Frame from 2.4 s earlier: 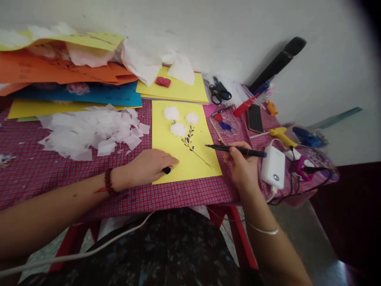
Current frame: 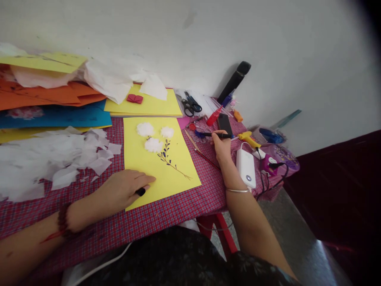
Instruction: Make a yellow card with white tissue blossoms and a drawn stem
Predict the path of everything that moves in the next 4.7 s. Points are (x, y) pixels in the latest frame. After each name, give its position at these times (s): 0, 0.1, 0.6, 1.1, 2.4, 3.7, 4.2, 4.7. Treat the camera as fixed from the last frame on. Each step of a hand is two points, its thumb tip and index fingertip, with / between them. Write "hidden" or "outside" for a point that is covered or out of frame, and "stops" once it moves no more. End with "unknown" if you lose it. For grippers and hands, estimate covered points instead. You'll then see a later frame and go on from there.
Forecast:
black brush pen: (213, 134) (215, 135) (214, 135) (215, 140) (221, 133) (205, 145) (193, 154) (217, 141)
right hand: (214, 134)/(215, 133) (214, 134)/(216, 133) (209, 134)/(211, 133) (210, 137)/(210, 139) (221, 130)/(221, 130) (205, 140)/(204, 143) (191, 149)/(190, 154) (217, 135)/(215, 141)

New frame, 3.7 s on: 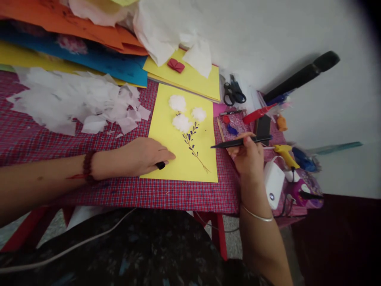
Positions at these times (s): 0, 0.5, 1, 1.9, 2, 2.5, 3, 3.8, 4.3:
black brush pen: (241, 142) (222, 146) (260, 141) (260, 135) (257, 134) (256, 136) (258, 135) (231, 163) (238, 162)
right hand: (245, 136)/(240, 139) (223, 140)/(218, 145) (265, 134)/(256, 142) (258, 131)/(257, 133) (257, 131)/(256, 133) (256, 131)/(255, 134) (258, 132)/(256, 133) (226, 160)/(227, 160) (236, 158)/(236, 160)

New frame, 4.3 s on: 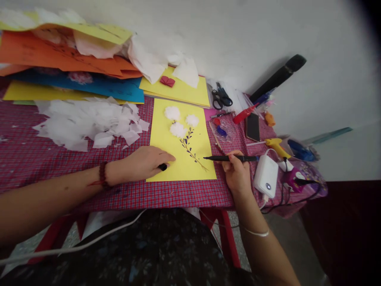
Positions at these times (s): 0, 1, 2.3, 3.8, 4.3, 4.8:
black brush pen: (231, 158) (192, 134) (172, 144) hidden (254, 147) (254, 147)
black pen cap: (163, 167) (153, 143) (147, 144) hidden hidden hidden
clear palette with red and blue paint: (222, 127) (222, 127) (222, 127) (222, 127) (200, 120) (177, 129)
left hand: (165, 164)/(172, 162) (151, 144)/(155, 142) (151, 144)/(160, 140) (164, 154)/(165, 157) (164, 146)/(169, 143) (160, 141)/(163, 145)
right hand: (229, 155)/(229, 156) (191, 129)/(192, 131) (172, 138)/(165, 141) (229, 133)/(234, 129) (216, 132)/(222, 123) (196, 135)/(199, 126)

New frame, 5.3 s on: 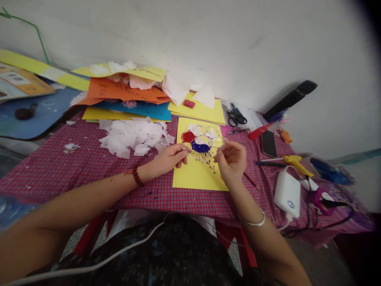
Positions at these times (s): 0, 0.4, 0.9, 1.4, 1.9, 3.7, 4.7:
yellow card with white tissue blossoms: (201, 157) (201, 157) (201, 157) (201, 157) (201, 157) (206, 155) (208, 121)
clear palette with red and blue paint: (201, 145) (200, 143) (200, 145) (199, 145) (204, 143) (244, 142) (244, 142)
left hand: (187, 152)/(188, 157) (188, 149)/(187, 156) (188, 148)/(186, 156) (187, 148)/(184, 156) (184, 149)/(185, 155) (180, 144)/(182, 141) (185, 146)/(185, 144)
right hand: (218, 151)/(226, 143) (216, 149)/(221, 143) (215, 150)/(215, 148) (213, 151)/(212, 152) (219, 149)/(219, 149) (227, 155)/(225, 151) (227, 134)/(224, 133)

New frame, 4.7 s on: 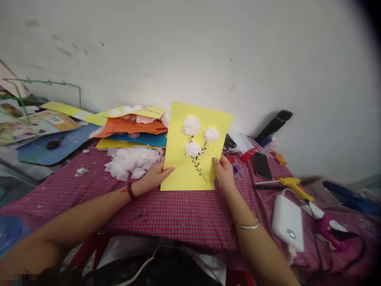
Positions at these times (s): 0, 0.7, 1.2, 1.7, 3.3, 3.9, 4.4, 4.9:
yellow card with white tissue blossoms: (195, 148) (210, 148) (204, 153) (199, 143) (194, 150) (196, 153) (193, 151) (191, 148)
left hand: (175, 170)/(177, 168) (189, 166)/(191, 166) (189, 169)/(190, 165) (182, 161)/(184, 156) (180, 161)/(181, 152) (181, 164)/(183, 155) (178, 162)/(180, 155) (175, 160)/(178, 154)
right hand: (214, 159)/(213, 158) (224, 162)/(223, 158) (225, 163)/(223, 163) (226, 161)/(220, 161) unknown

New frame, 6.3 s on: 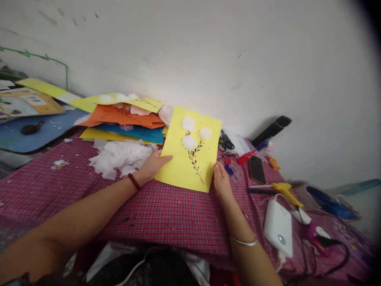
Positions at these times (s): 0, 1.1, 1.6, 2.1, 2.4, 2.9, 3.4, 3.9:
yellow card with white tissue blossoms: (191, 149) (137, 86) (187, 123) (196, 133) stops
left hand: (174, 158)/(175, 154) (142, 121)/(139, 115) (177, 132)/(174, 128) (183, 140)/(179, 132) (188, 176)/(195, 171) (191, 183)/(191, 185) (189, 185)/(190, 189) (189, 185)/(190, 189)
right hand: (216, 164)/(210, 164) (223, 163)/(218, 159) (202, 170)/(197, 166) (200, 171)/(196, 168) (200, 172)/(196, 168) (198, 173)/(194, 169) (239, 174)/(234, 170) (231, 196)/(231, 198)

